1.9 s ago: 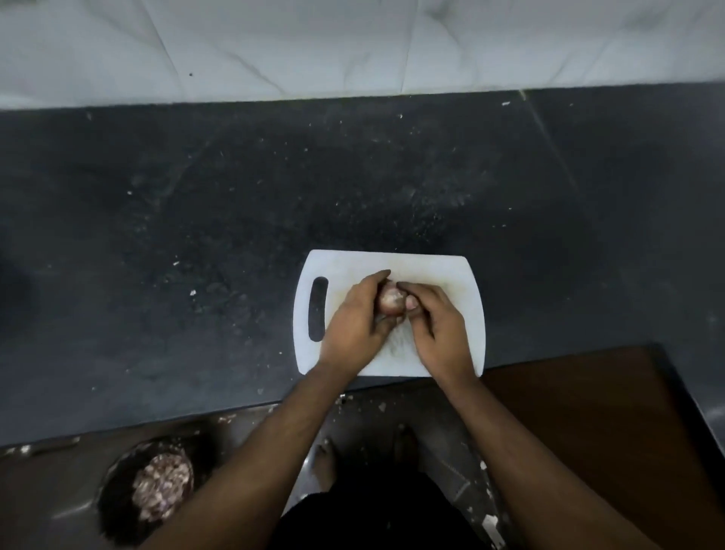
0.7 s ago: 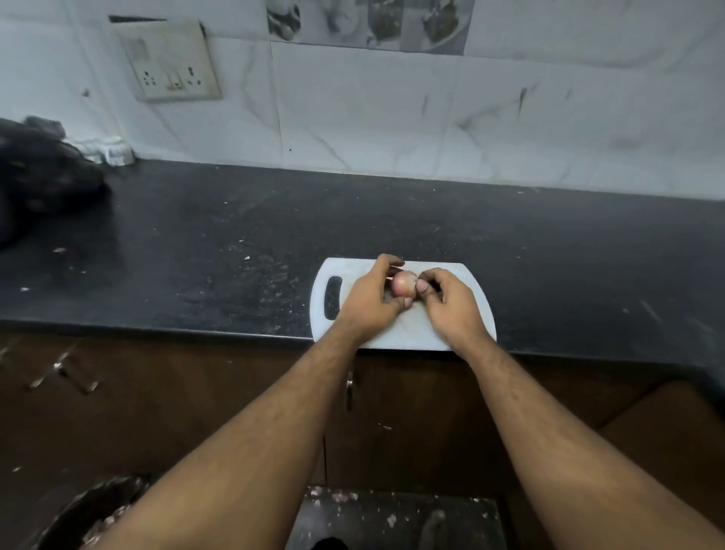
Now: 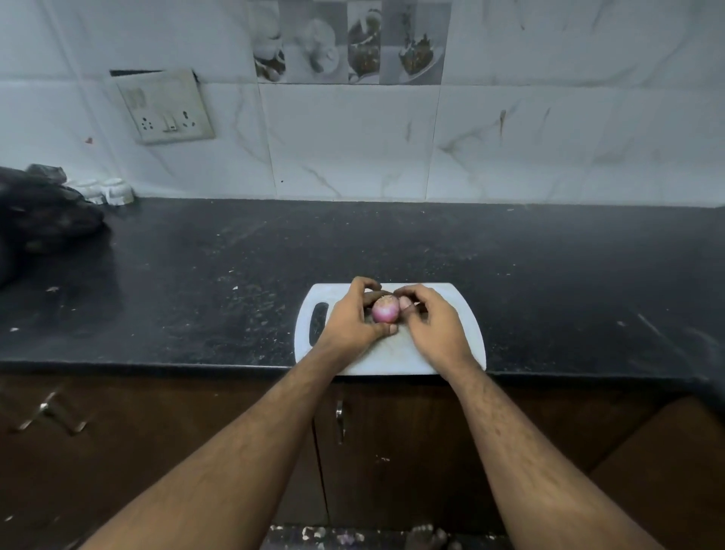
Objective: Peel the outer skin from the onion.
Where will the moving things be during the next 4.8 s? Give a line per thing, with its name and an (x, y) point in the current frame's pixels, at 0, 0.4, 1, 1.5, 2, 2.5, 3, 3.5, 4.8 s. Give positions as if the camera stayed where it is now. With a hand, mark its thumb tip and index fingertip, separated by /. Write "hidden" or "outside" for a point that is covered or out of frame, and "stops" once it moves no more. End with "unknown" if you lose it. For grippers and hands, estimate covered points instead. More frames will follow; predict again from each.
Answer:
left hand: (395, 330)/(377, 292) (390, 324)/(384, 303) (395, 307)/(382, 303) (378, 293)/(388, 290) (368, 288)/(378, 286) (374, 288)/(388, 287) (399, 315)/(385, 292) (404, 322)/(395, 295) (406, 330)/(387, 306)
right hand: (404, 299)/(397, 293) (406, 303)/(405, 303) (403, 297)/(403, 310) (420, 302)/(414, 294) (414, 297)/(417, 317) (390, 311)/(394, 287) (401, 305)/(399, 291) (407, 304)/(402, 306) (394, 306)/(398, 303)

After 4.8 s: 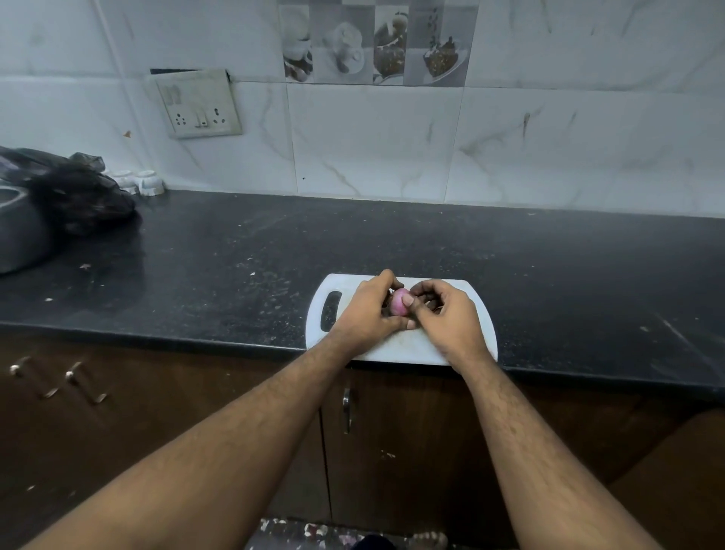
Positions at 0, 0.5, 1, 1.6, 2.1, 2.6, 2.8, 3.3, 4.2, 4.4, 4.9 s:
left hand: (416, 322)/(398, 297) (411, 318)/(399, 297) (402, 313)/(399, 292) (418, 323)/(400, 294) (417, 326)/(396, 293) (415, 327)/(406, 294) (414, 322)/(405, 293) (403, 315)/(391, 286) (403, 311)/(406, 282) (414, 313)/(406, 274) (399, 294)/(404, 278)
right hand: (406, 297)/(409, 294) (398, 299)/(411, 295) (393, 305)/(413, 307) (418, 291)/(412, 298) (405, 295)/(405, 289) (410, 293)/(411, 298) (413, 292)/(410, 300) (409, 303)/(407, 297) (420, 294)/(419, 283) (418, 298)/(413, 286) (424, 294)/(418, 294)

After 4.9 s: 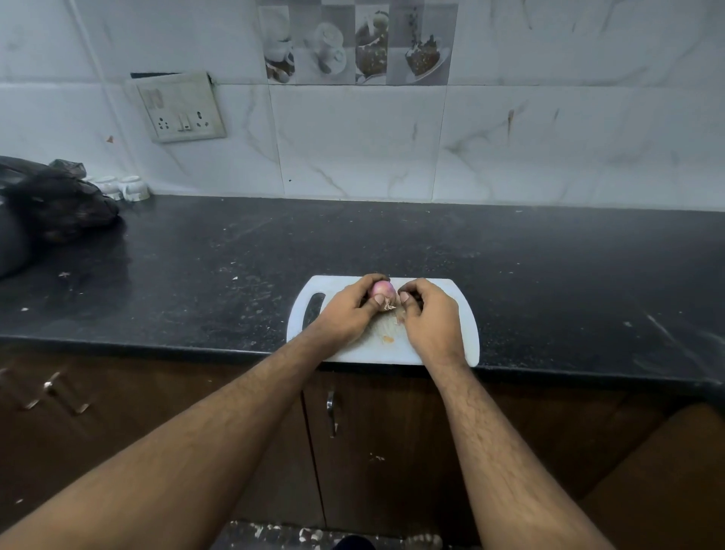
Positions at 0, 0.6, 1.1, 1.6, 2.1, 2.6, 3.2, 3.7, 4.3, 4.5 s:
left hand: (382, 295)/(387, 279) (380, 290)/(381, 288) (370, 294)/(381, 289) (371, 289)/(383, 288) (394, 311)/(384, 284) (385, 312)/(383, 295) (389, 306)/(381, 293) (388, 308)/(386, 295) (387, 305)/(382, 288) (386, 303)/(381, 287)
right hand: (406, 294)/(400, 295) (392, 293)/(395, 294) (419, 294)/(418, 295) (407, 286)/(403, 288) (399, 293)/(394, 295) (389, 301)/(389, 295) (396, 300)/(401, 299) (415, 288)/(406, 292) (397, 298)/(391, 290) (396, 296)/(393, 293)

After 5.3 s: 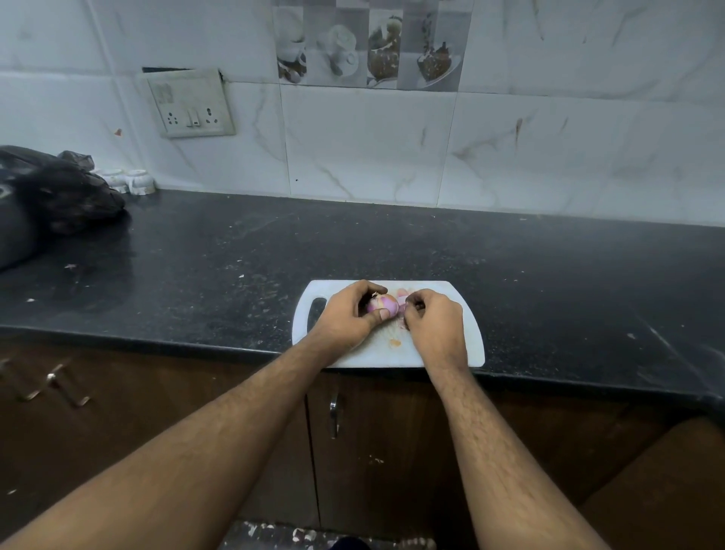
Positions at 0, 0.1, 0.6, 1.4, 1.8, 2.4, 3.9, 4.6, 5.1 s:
right hand: (413, 302)/(410, 298) (424, 299)/(417, 289) (395, 298)/(397, 288) (416, 297)/(411, 291) (400, 297)/(399, 286) (398, 298)/(397, 292) (395, 306)/(393, 303) (399, 301)/(405, 302) (418, 299)/(420, 301)

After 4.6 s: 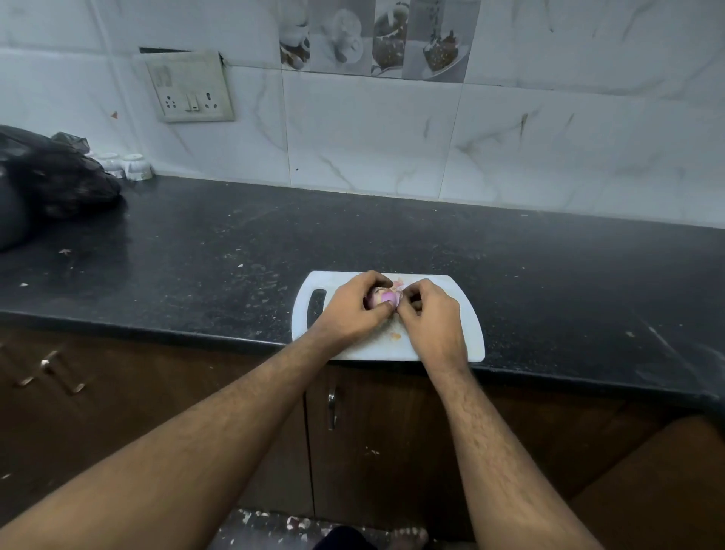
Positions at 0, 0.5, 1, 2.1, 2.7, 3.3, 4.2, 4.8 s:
left hand: (393, 298)/(390, 285) (394, 303)/(389, 287) (397, 297)/(386, 281) (396, 314)/(385, 286) (395, 316)/(384, 289) (391, 310)/(384, 290) (384, 317)/(393, 291) (397, 318)/(383, 275)
right hand: (400, 294)/(406, 295) (419, 293)/(422, 295) (412, 289)/(407, 277) (399, 302)/(396, 287) (399, 302)/(395, 293) (397, 301)/(396, 303) (397, 302)/(397, 292) (397, 300)/(400, 299)

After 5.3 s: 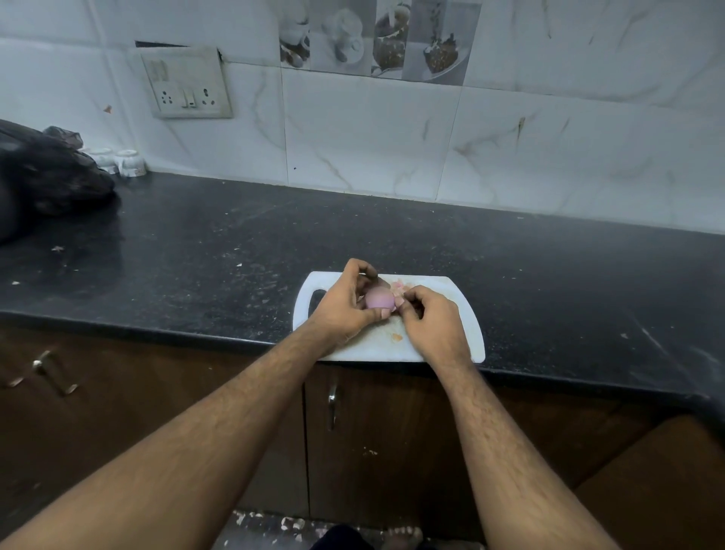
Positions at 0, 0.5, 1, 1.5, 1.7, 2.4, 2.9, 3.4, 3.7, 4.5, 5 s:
left hand: (388, 315)/(375, 279) (401, 317)/(390, 291) (389, 308)/(381, 288) (393, 305)/(393, 286) (393, 307)/(386, 279) (383, 307)/(387, 283) (390, 310)/(391, 288) (390, 310)/(388, 288) (391, 306)/(388, 287) (372, 287)/(385, 274) (379, 296)/(392, 284)
right hand: (402, 298)/(401, 295) (405, 296)/(404, 296) (423, 297)/(420, 299) (402, 294)/(399, 278) (403, 297)/(402, 284) (393, 297)/(396, 294) (404, 296)/(401, 298) (414, 292)/(410, 294) (400, 295)/(406, 302) (412, 296)/(413, 299) (401, 291)/(402, 280)

